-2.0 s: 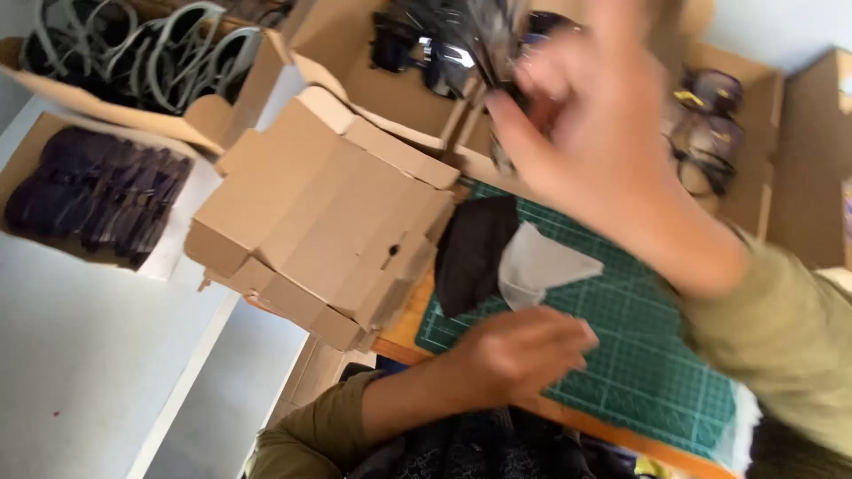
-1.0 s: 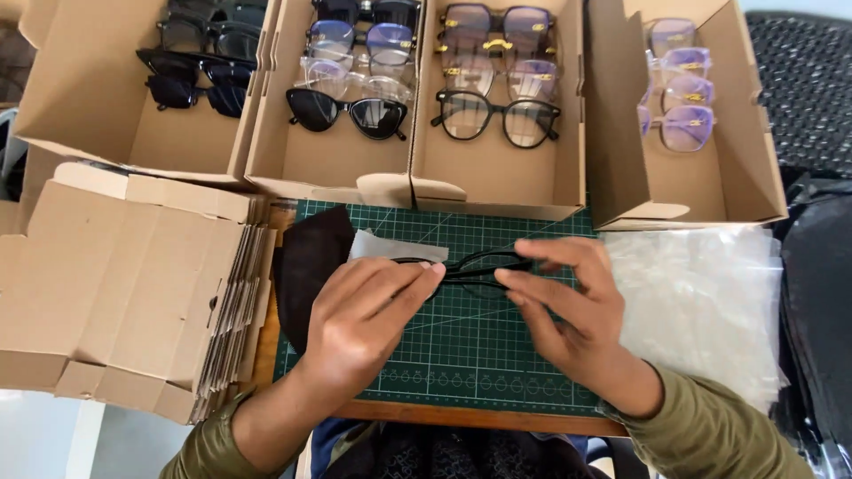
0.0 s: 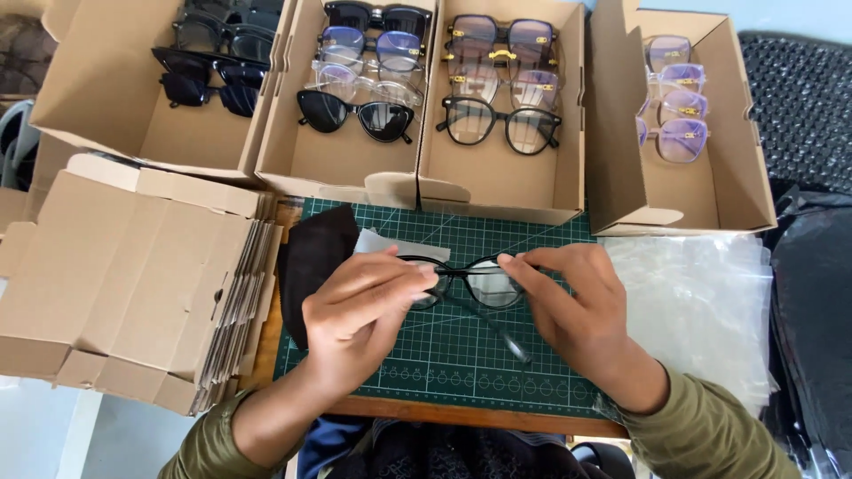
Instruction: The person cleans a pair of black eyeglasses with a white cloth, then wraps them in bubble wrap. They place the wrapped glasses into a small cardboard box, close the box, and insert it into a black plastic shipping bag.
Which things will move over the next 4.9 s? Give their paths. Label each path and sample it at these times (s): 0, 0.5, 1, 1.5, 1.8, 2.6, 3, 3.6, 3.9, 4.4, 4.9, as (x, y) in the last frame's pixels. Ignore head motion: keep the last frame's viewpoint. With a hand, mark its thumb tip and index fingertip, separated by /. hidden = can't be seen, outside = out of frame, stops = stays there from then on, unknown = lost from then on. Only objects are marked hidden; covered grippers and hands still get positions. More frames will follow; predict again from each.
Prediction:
black eyeglasses with clear lenses: (455, 274) (464, 289) (466, 265) (467, 258) (486, 306) (486, 324) (488, 330) (463, 325) (421, 326) (470, 376) (492, 331)
left hand: (419, 289)/(434, 283) (426, 302)/(437, 300) (397, 270)/(404, 268) (389, 268)/(392, 261) (404, 275)/(404, 250) (392, 271)/(406, 240) (392, 276)/(409, 244) (453, 327)/(468, 292) (464, 314)/(468, 279) (387, 297)/(406, 249) (377, 297)/(408, 236)
right hand: (530, 272)/(506, 264) (523, 287)/(495, 278) (544, 269)/(532, 277) (551, 266)/(550, 268) (564, 259)/(595, 220) (561, 279)/(554, 276) (563, 282)/(557, 277) (590, 302)/(610, 257) (471, 353)/(455, 354) (572, 349)/(548, 342) (572, 308)/(570, 289)

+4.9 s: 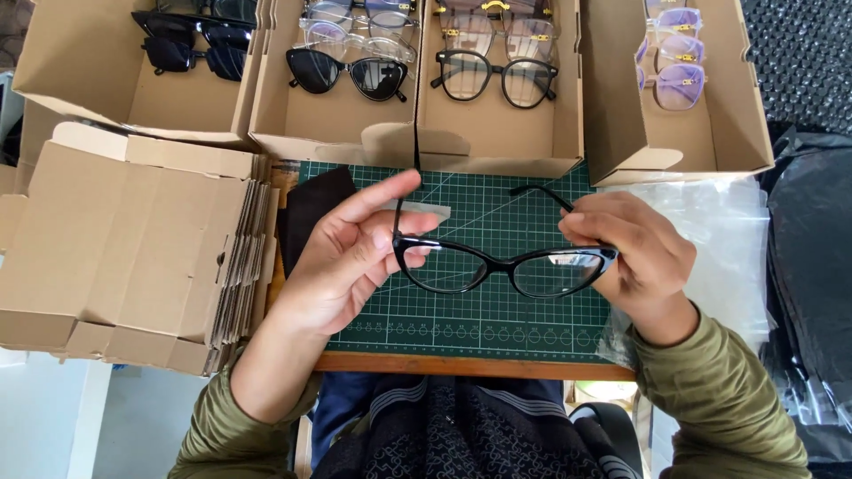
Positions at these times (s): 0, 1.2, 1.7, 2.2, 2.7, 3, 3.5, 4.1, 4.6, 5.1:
black eyeglasses with clear lenses: (501, 265) (494, 238) (486, 219) (477, 196) (483, 202) (481, 199) (492, 220) (480, 222) (490, 220) (483, 188)
left hand: (387, 235)/(413, 179) (415, 244)/(378, 160) (432, 251)/(433, 235) (407, 241)/(409, 213) (421, 250)/(425, 227) (421, 249)/(426, 232) (478, 315)/(481, 294) (440, 254)/(422, 228) (400, 231)/(413, 214) (393, 229)/(406, 241)
right hand: (578, 238)/(575, 220) (570, 249)/(575, 244) (580, 216)/(599, 220) (590, 209)/(595, 207) (587, 215)/(591, 216) (588, 208)/(605, 237) (549, 317)/(563, 288) (539, 308)/(532, 298) (616, 251)/(593, 240) (591, 250)/(594, 249)

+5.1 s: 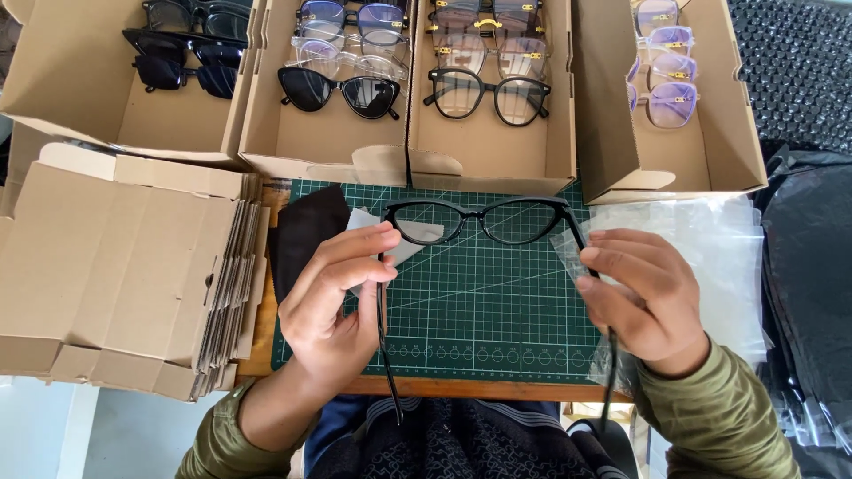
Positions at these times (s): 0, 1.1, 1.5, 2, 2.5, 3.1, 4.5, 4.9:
black eyeglasses with clear lenses: (473, 216) (460, 233) (376, 196) (358, 182) (447, 236) (470, 226) (520, 244) (521, 243)
white cleaning cloth: (386, 233) (386, 233) (386, 233) (375, 267) (505, 253) (558, 234) (560, 229) (558, 239)
left hand: (380, 260)/(393, 274) (383, 259)/(390, 249) (278, 256)/(281, 246) (298, 267)/(290, 253) (362, 263)/(371, 259) (369, 269)/(377, 262) (470, 334)/(472, 319) (469, 329)/(474, 316)
right hand: (584, 276)/(586, 276) (551, 236)/(576, 191) (464, 244)/(456, 237) (397, 255)/(410, 253) (552, 219)/(544, 238) (607, 202)/(603, 232) (558, 240)/(612, 154) (546, 245)/(597, 150)

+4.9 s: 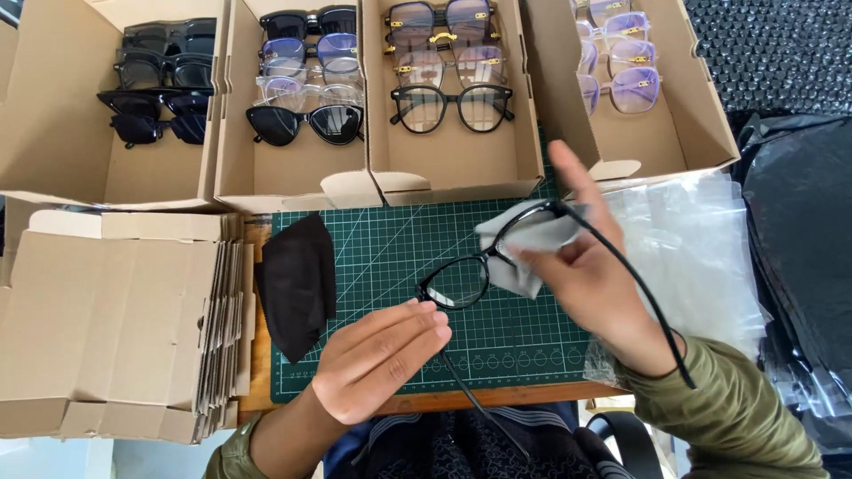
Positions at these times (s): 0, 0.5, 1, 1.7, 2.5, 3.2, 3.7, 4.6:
white cleaning cloth: (526, 242) (528, 239) (560, 225) (557, 224) (527, 238) (533, 235) (534, 231) (550, 226)
left hand: (445, 344)/(446, 331) (446, 349)/(449, 335) (453, 353)/(457, 340) (443, 350)/(446, 335) (443, 336)/(444, 325) (424, 305)/(431, 296) (427, 300)/(433, 294) (431, 306)/(438, 298)
right hand: (517, 248)/(553, 149) (506, 250)/(541, 146) (546, 219)/(585, 131) (531, 235)/(562, 158) (506, 249)/(508, 188) (517, 238)/(519, 192) (515, 240)/(519, 188) (527, 221)/(532, 182)

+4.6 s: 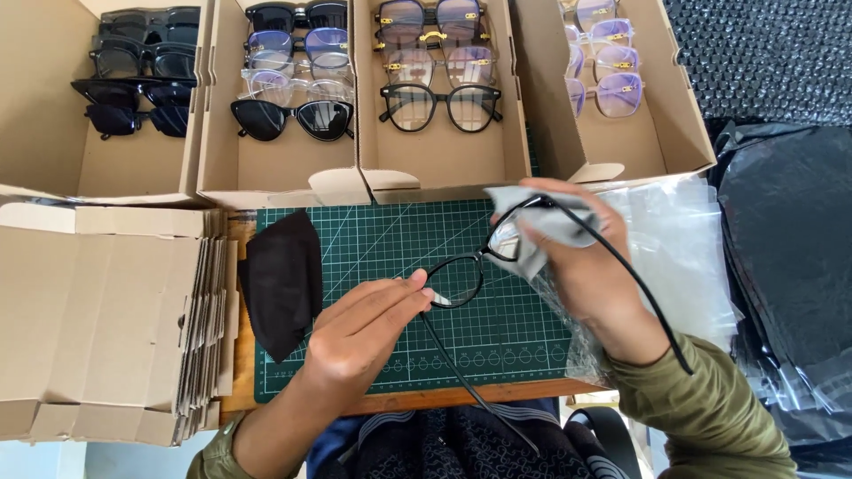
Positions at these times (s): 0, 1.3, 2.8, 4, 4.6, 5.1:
black eyeglasses with clear lenses: (482, 253) (484, 257) (485, 263) (458, 235) (492, 255) (486, 246)
white cleaning cloth: (539, 228) (546, 233) (527, 244) (488, 273) (473, 293) (480, 278)
left hand: (421, 305)/(429, 297) (424, 310)/(430, 303) (419, 317)/(428, 306) (414, 301)/(413, 298) (450, 319)/(457, 314) (443, 316)/(457, 311)
right hand: (517, 222)/(521, 184) (528, 220)/(524, 201) (503, 239)/(490, 233) (485, 281)/(459, 242) (450, 300)/(438, 278) (473, 277)/(466, 278)

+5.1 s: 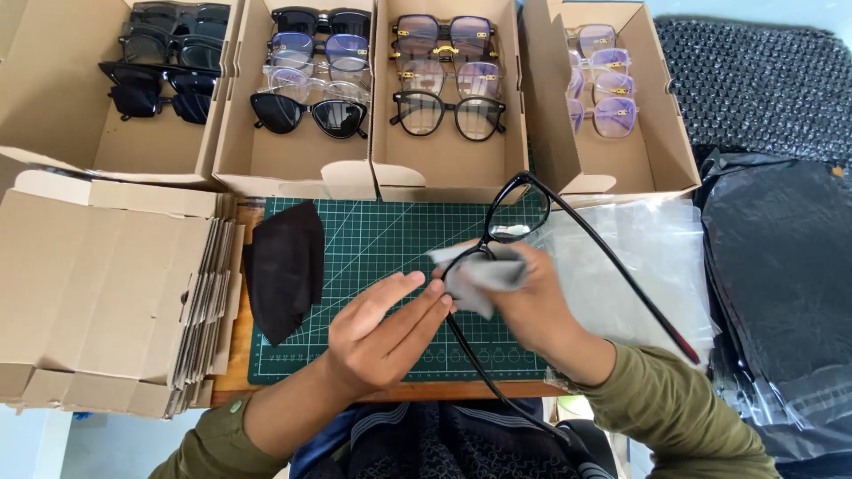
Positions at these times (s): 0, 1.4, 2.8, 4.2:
black eyeglasses with clear lenses: (485, 242) (489, 256) (448, 281) (473, 260)
white cleaning cloth: (477, 274) (479, 288) (525, 242) (537, 239)
left hand: (440, 303)/(454, 299) (448, 317)/(458, 314) (334, 320)/(329, 305) (395, 300)/(393, 275)
right hand: (470, 272)/(463, 273) (472, 267)/(468, 303) (525, 256)/(520, 240) (538, 231)/(556, 178)

